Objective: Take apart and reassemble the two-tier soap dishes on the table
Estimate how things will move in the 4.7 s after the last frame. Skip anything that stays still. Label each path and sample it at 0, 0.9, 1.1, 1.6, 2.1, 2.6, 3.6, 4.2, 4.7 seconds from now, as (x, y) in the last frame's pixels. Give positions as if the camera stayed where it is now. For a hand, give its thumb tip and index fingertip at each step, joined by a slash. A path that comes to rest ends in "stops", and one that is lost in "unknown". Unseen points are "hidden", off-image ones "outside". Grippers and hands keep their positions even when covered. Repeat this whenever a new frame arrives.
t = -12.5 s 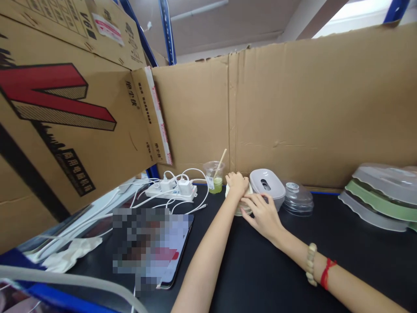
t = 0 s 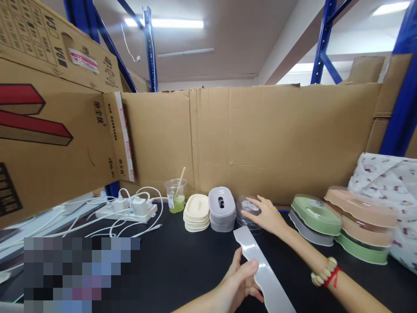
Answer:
gray soap dish shell: (262, 268) (226, 219) (225, 210) (236, 193) (217, 195) (217, 194) (220, 194) stops
cream soap dish tray: hidden hidden (220, 225) (195, 194) (189, 200) (197, 205) stops
left hand: (254, 260)/(255, 248) (224, 216)/(222, 201) (220, 213)/(224, 200) (178, 195)/(191, 190) (188, 202)/(185, 193) (192, 203)/(190, 197) (200, 211)/(188, 199) (204, 215)/(203, 202) (212, 225)/(214, 203)
right hand: (244, 214)/(247, 200) (237, 245)/(225, 201) (234, 233)/(223, 200) (231, 209)/(237, 192) (218, 204)/(226, 198) (218, 208)/(223, 198) (216, 214)/(219, 200) (215, 209)/(221, 204) (214, 210)/(222, 205)

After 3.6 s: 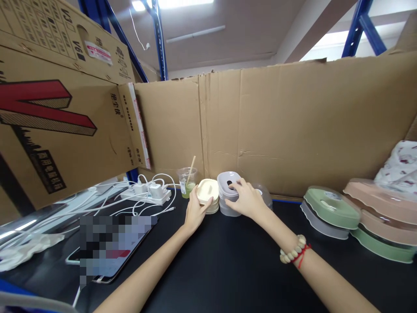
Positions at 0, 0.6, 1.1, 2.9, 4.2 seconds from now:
green soap dish shell: (331, 210) (331, 210) (331, 210) hidden (264, 252)
clear soap dish lid: (332, 199) (332, 199) (332, 199) hidden (261, 197)
left hand: (210, 197)/(199, 186) (213, 201)/(212, 189) (221, 211)/(223, 190) (244, 240)/(256, 237) (249, 271)/(254, 232)

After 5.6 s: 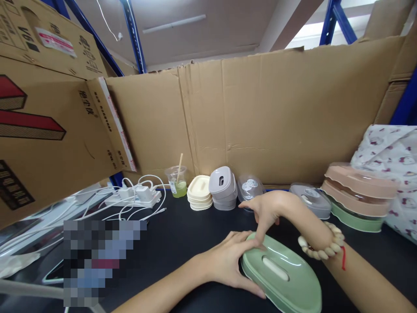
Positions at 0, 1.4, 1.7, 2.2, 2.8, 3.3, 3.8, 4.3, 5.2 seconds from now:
green soap dish shell: (281, 273) (265, 149) (269, 142) (255, 141) (223, 175) (221, 176) (220, 177) (222, 177) (224, 175)
cream soap dish tray: (276, 269) (204, 197) (233, 223) (198, 187) (196, 184) stops
left hand: (271, 311)/(268, 253) (200, 184)/(208, 185) (229, 228)/(233, 193) (196, 179)/(198, 174) (196, 185)/(189, 175) (196, 192)/(193, 181) (199, 196)/(202, 185) (206, 199)/(206, 186) (217, 208)/(214, 183)
right hand: (266, 259)/(238, 208) (268, 131)/(247, 149) (273, 128)/(254, 142) (243, 152)/(248, 148) (220, 192)/(223, 176) (220, 193)/(221, 177) (223, 198)/(217, 181) (221, 195)/(218, 183) (224, 186)/(225, 182)

